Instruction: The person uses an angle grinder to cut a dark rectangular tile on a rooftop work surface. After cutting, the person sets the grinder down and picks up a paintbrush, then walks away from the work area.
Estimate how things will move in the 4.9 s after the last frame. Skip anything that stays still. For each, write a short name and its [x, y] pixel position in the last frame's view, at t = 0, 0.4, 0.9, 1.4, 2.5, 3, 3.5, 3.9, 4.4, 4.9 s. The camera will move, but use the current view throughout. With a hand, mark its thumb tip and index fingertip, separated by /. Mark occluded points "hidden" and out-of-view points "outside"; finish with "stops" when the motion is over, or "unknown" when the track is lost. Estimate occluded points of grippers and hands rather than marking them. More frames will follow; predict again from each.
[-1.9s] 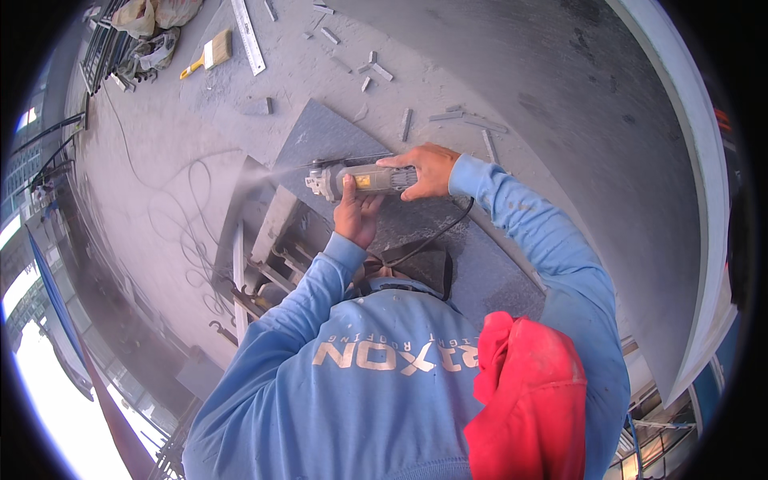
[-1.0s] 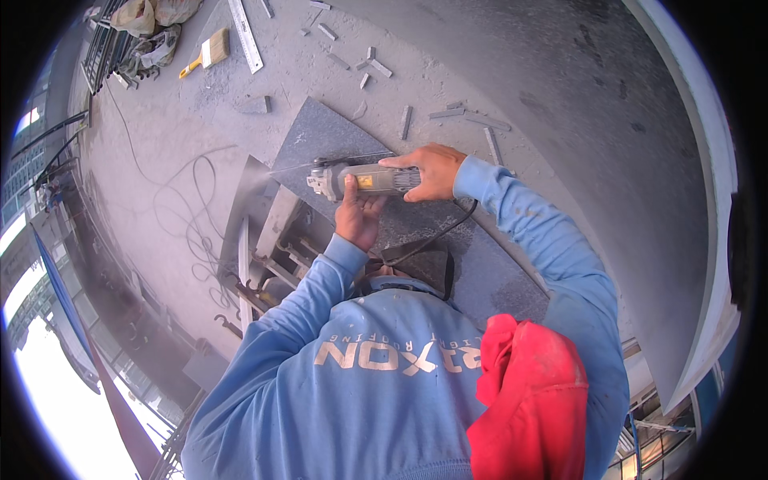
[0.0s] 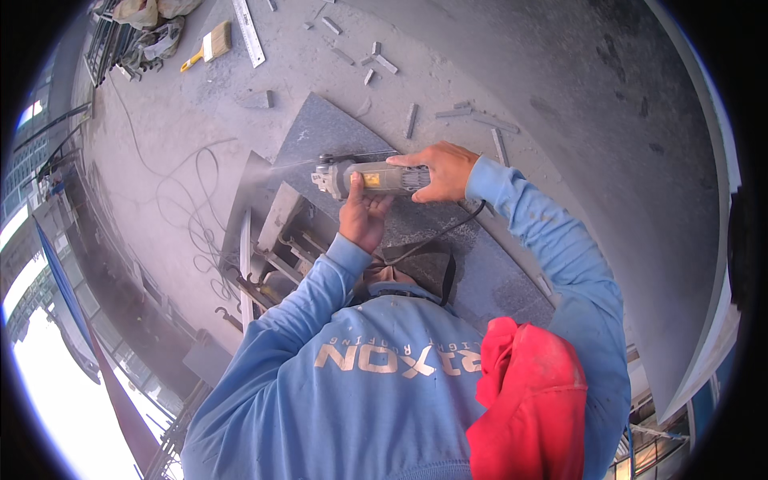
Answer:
grey angle grinder: [370, 179] [377, 179] [375, 179] [383, 179] [389, 180] [376, 177] [393, 179] [380, 177] [396, 180] [384, 177]
left hand: [353, 174]/[369, 171] [360, 173]/[377, 172] [359, 173]/[378, 172] [366, 172]/[386, 173] [371, 174]/[391, 173] [360, 172]/[376, 170] [377, 172]/[396, 171] [364, 172]/[381, 170] [380, 172]/[399, 172] [368, 171]/[385, 169]
right hand: [420, 197]/[390, 161] [429, 199]/[399, 161] [428, 199]/[398, 161] [438, 201]/[407, 161] [445, 204]/[416, 164] [429, 198]/[400, 162] [448, 201]/[418, 160] [433, 199]/[403, 161] [453, 203]/[423, 164] [437, 198]/[408, 160]

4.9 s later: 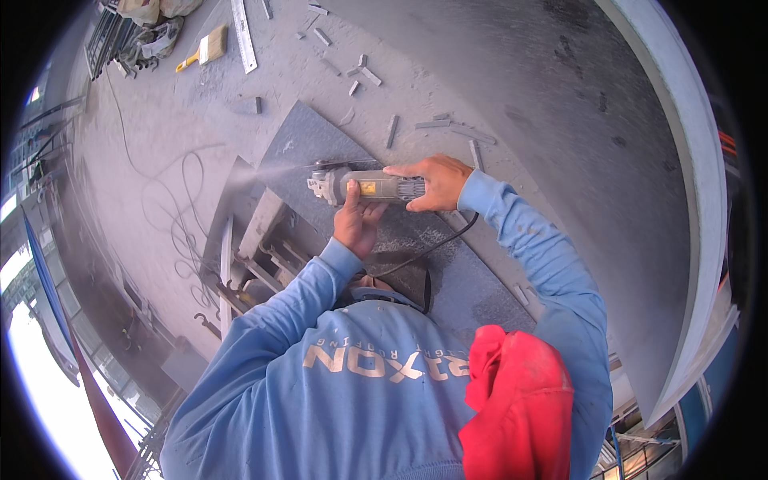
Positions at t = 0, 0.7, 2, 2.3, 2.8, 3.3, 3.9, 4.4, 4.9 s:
grey angle grinder: [365, 186] [381, 188] [387, 185] [379, 184] [384, 184] [387, 185] [380, 184] [385, 183] [378, 184]
left hand: [350, 180]/[367, 179] [366, 182]/[384, 180] [372, 179]/[390, 179] [365, 179]/[383, 179] [371, 179]/[388, 181] [373, 179]/[391, 178] [367, 178]/[384, 178] [371, 178]/[391, 178] [365, 178]/[384, 178]
right hand: [416, 208]/[389, 170] [432, 212]/[405, 172] [437, 210]/[409, 170] [429, 208]/[400, 168] [436, 209]/[407, 168] [438, 209]/[408, 166] [430, 206]/[399, 166] [437, 209]/[407, 167] [429, 208]/[398, 168]

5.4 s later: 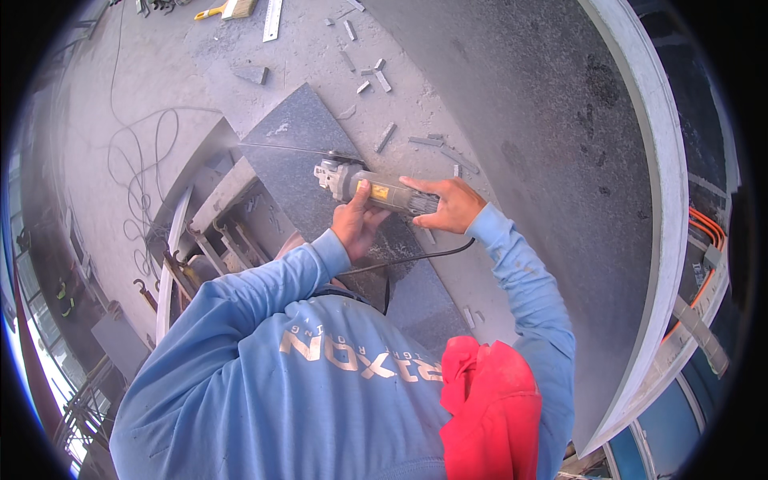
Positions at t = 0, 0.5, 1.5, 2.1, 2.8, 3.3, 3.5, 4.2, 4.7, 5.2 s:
grey angle grinder: [374, 188] [376, 189] [376, 189] [368, 192] [372, 189] [371, 189] [368, 187] [373, 189] [377, 191] [335, 178]
left hand: [364, 180]/[378, 183] [366, 180]/[377, 186] [366, 180]/[380, 186] [356, 182]/[369, 186] [360, 180]/[373, 183] [359, 179]/[372, 184] [355, 178]/[368, 183] [360, 179]/[374, 185] [365, 181]/[383, 187] [325, 171]/[343, 177]
right hand: [421, 223]/[401, 178] [420, 223]/[402, 178] [420, 225]/[402, 179] [414, 224]/[393, 183] [420, 223]/[396, 179] [420, 223]/[396, 180] [416, 222]/[391, 178] [419, 224]/[398, 181] [420, 227]/[402, 181] [378, 209]/[356, 166]

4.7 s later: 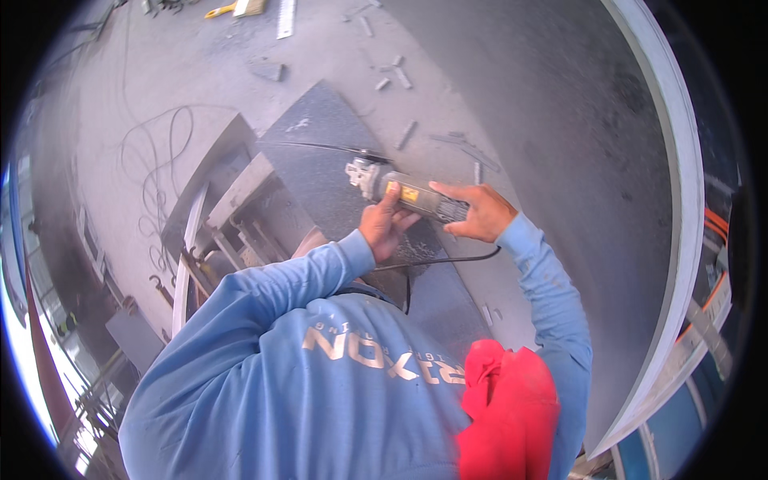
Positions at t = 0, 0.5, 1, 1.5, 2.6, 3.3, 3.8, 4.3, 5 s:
grey angle grinder: [404, 191] [343, 179] [293, 171] [253, 171] [163, 233] [114, 201] [121, 247] [126, 259] [122, 250]
dark triangular tile offcut: [319, 122] [319, 122] [319, 122] [319, 122] [319, 122] [319, 122] [316, 117] [317, 121] [151, 189]
left hand: [392, 181]/[408, 186] [350, 170]/[368, 175] [312, 163]/[334, 167] [275, 159]/[298, 162] [216, 189]/[228, 183] [152, 179]/[167, 175] [140, 241]/[147, 226] [147, 248]/[153, 235] [142, 241]/[149, 225]
right hand: [448, 228]/[430, 182] [406, 210]/[383, 165] [364, 199]/[343, 156] [320, 195]/[303, 154] [235, 241]/[233, 199] [179, 230]/[192, 198] [342, 148]/[367, 94] [352, 116]/[377, 107] [224, 195]/[232, 172]

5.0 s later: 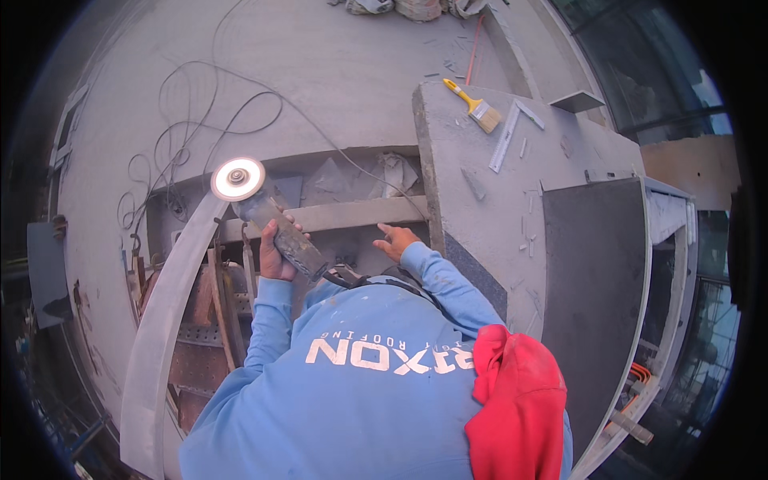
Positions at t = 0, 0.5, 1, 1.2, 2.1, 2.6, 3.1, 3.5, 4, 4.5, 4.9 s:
grey angle grinder: [274, 224] [365, 167] [527, 213] [512, 203] [470, 150] stops
yellow-handled paintbrush: [475, 108] [475, 108] [475, 108] [475, 108] [475, 108] [478, 110] [518, 106] [526, 123] [543, 96] [594, 78] [320, 101]
metal L-shaped square ruler: [509, 130] [509, 130] [509, 130] [509, 130] [509, 130] [509, 130] [509, 130] [497, 142] [514, 128] [591, 143] [280, 238]
left hand: [270, 223]/[280, 209] [349, 167]/[360, 166] [492, 192]/[496, 196] [485, 197]/[478, 196] [446, 167]/[447, 147] [449, 105]/[457, 96] [492, 107]/[491, 98] [508, 132]/[503, 123] [533, 111]/[525, 105] [592, 113]/[585, 111] [315, 120]/[304, 128]
right hand: [377, 243]/[387, 225] [411, 275]/[428, 267] [450, 247]/[444, 236] [445, 230]/[449, 224] [453, 296]/[460, 300] [447, 328]/[461, 332] [410, 335]/[423, 341] [424, 338]/[434, 350] [420, 326]/[426, 337] [437, 335]/[449, 338] [458, 316]/[472, 303]

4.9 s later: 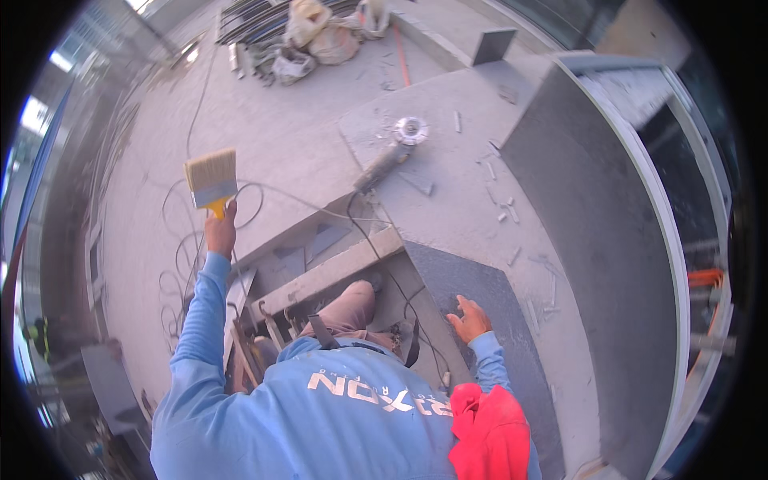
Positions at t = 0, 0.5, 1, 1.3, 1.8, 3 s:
yellow-handled paintbrush: [215, 192] [192, 324] [149, 149] [126, 157] [147, 55] outside
metal L-shaped square ruler: [236, 300] [183, 302] [168, 182] [254, 114] [247, 33] outside
left hand: [232, 203]/[232, 211] [223, 321]/[216, 321] [185, 152]/[199, 160] [157, 175]/[169, 183] [159, 87]/[167, 90] outside
right hand: [448, 314]/[459, 294] [313, 316]/[308, 281] [230, 216]/[236, 202] [280, 151]/[291, 153] [245, 88]/[261, 92] outside

